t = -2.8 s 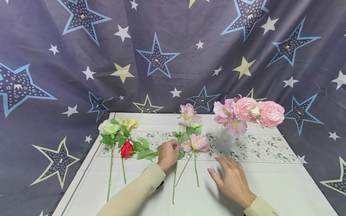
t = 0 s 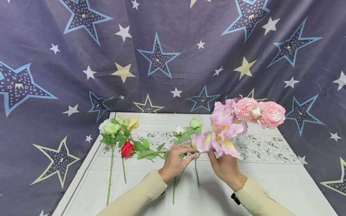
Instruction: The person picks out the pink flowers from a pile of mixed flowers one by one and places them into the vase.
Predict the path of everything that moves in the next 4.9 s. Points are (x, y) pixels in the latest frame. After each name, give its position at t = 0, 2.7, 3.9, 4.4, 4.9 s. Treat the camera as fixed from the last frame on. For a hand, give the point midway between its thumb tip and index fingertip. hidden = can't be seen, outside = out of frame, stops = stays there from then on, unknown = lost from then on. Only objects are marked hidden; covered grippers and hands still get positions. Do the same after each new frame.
pink iris flower with stem: (223, 132) hidden (254, 116) (249, 116) (249, 117)
left hand: (192, 153) (178, 148) stops

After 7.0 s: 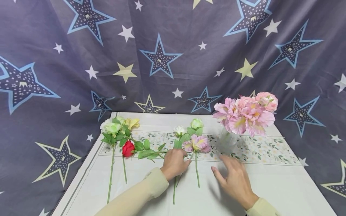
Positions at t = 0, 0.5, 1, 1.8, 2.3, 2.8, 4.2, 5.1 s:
pink iris flower with stem: (198, 143) (198, 144) (198, 144) (199, 132) (203, 129) (212, 138) (248, 143) (314, 136)
left hand: (185, 157) (184, 160) (183, 162) (185, 155) (187, 152) (193, 154) (187, 154) (181, 154)
right hand: (211, 161) (211, 164) (210, 164) (209, 163) (204, 157) (198, 153) (225, 147) (274, 127)

